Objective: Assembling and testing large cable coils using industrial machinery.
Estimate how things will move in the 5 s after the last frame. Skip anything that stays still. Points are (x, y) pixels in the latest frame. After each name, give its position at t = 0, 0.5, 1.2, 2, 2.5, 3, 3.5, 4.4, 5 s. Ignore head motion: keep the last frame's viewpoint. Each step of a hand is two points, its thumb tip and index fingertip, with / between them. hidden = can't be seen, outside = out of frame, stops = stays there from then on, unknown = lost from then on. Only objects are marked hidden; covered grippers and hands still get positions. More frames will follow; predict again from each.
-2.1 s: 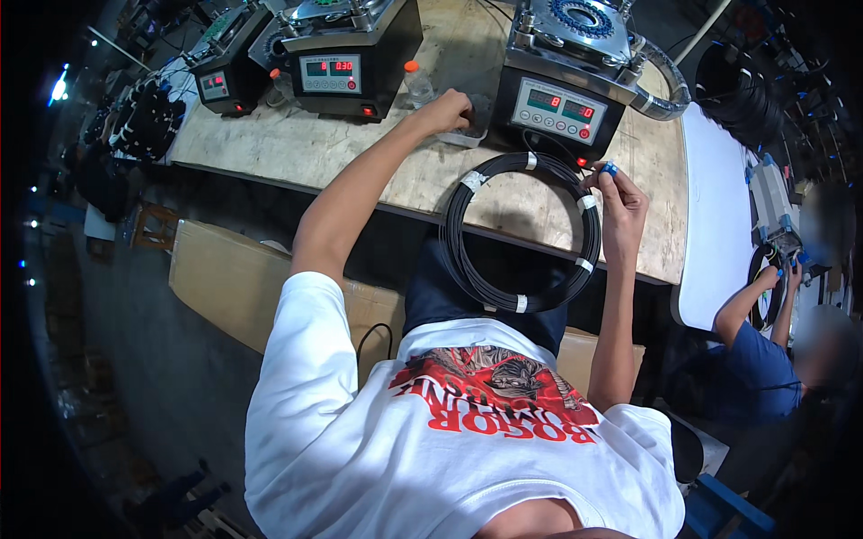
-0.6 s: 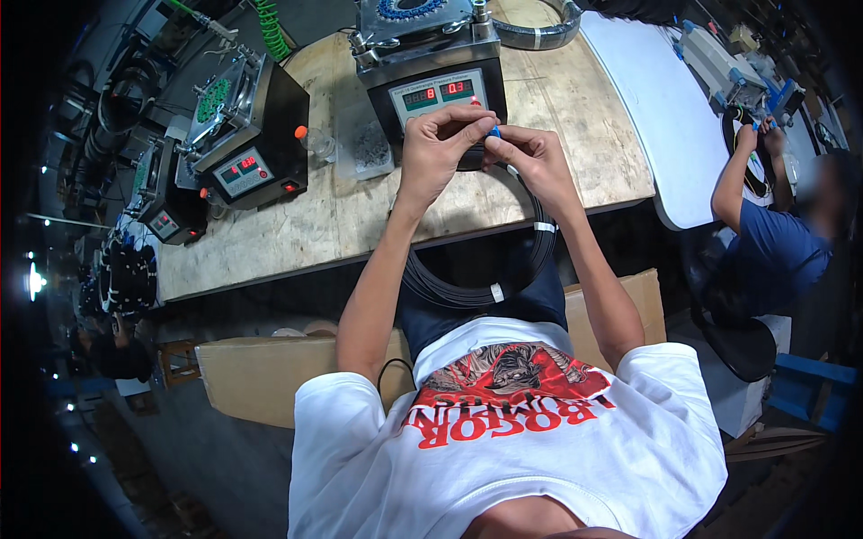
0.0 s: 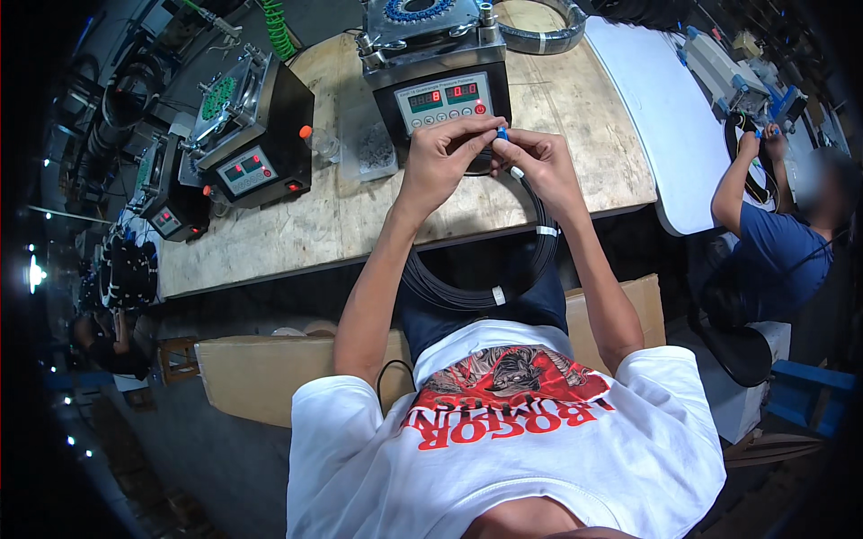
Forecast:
black cable coil with white tape and blue connectors: (479, 229) (474, 231) (470, 233) (473, 228) (475, 225) (472, 228) (475, 226) (474, 221) (490, 193)
left hand: (490, 137)/(499, 122) (491, 130)/(494, 110) (478, 138)/(479, 119) (390, 166)/(392, 159) (395, 180)/(394, 178) (398, 178)/(399, 169) (409, 211)/(406, 179) (415, 215)/(409, 204) (421, 207)/(420, 172)
right hand: (499, 144)/(487, 143) (496, 138)/(482, 134) (491, 139)/(478, 133) (533, 163)/(531, 152) (562, 170)/(556, 138) (543, 136)/(545, 138) (532, 172)/(537, 151) (523, 194)/(535, 174) (561, 177)/(562, 128)

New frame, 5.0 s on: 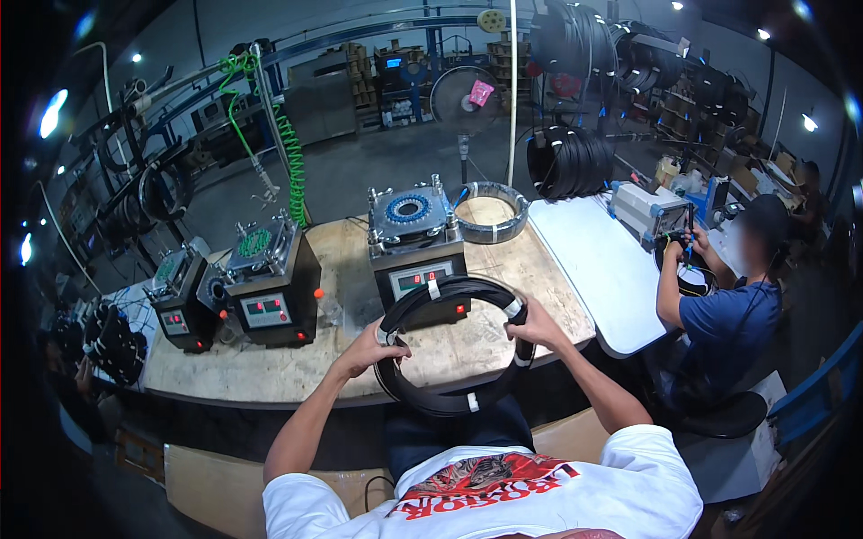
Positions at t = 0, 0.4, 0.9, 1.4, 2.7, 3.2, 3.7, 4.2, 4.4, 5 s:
black cable coil with white tape and blue connectors: (454, 346) (518, 251) (616, 81) (658, 67) (644, 72) (628, 66) (627, 66) (641, 55) hidden hidden
left hand: (405, 355)/(404, 331) (451, 279)/(447, 236) (578, 60)/(571, 28) (646, 31)/(643, 20) (630, 38)/(623, 29) (618, 43)/(608, 32) (626, 52)/(621, 29) (571, 46)/(590, 45) (485, 30)/(492, 34) (175, 233)/(186, 228)
right hand: (506, 329)/(505, 295) (578, 264)/(589, 225) (684, 108)/(701, 86) (705, 86)/(716, 75) (664, 66)/(674, 65) (654, 64)/(671, 67) (660, 73)/(671, 73) (647, 72)/(652, 67) (603, 62)/(603, 55) (312, 158)/(303, 159)

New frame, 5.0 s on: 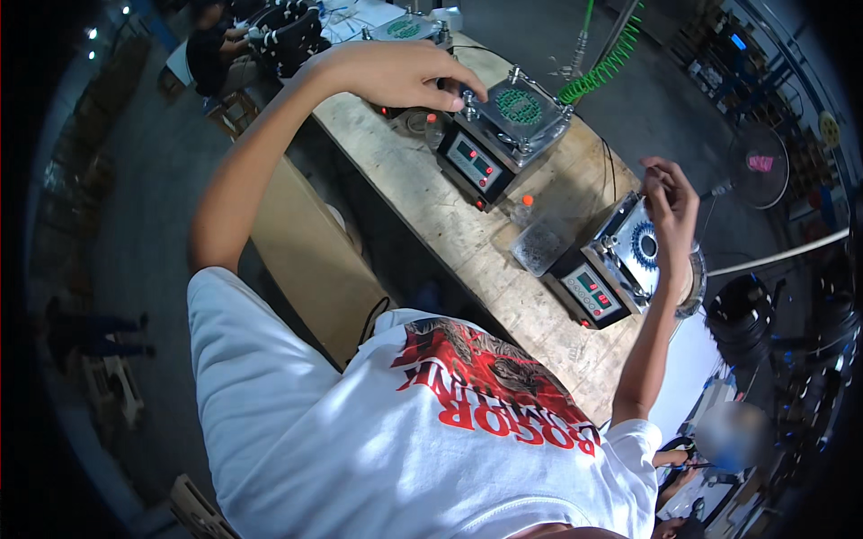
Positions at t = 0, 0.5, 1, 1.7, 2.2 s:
black cable coil with white tape and blue connectors: (287, 30) (287, 30) (284, 24) (277, 5) outside
left hand: (460, 103)/(475, 94) (310, 41)/(319, 32) (282, 52)/(289, 34) (278, 10)/outside outside
right hand: (648, 179)/(641, 165) (500, 82)/(493, 77) (378, 41)/(378, 42) (333, 40)/(335, 35) outside

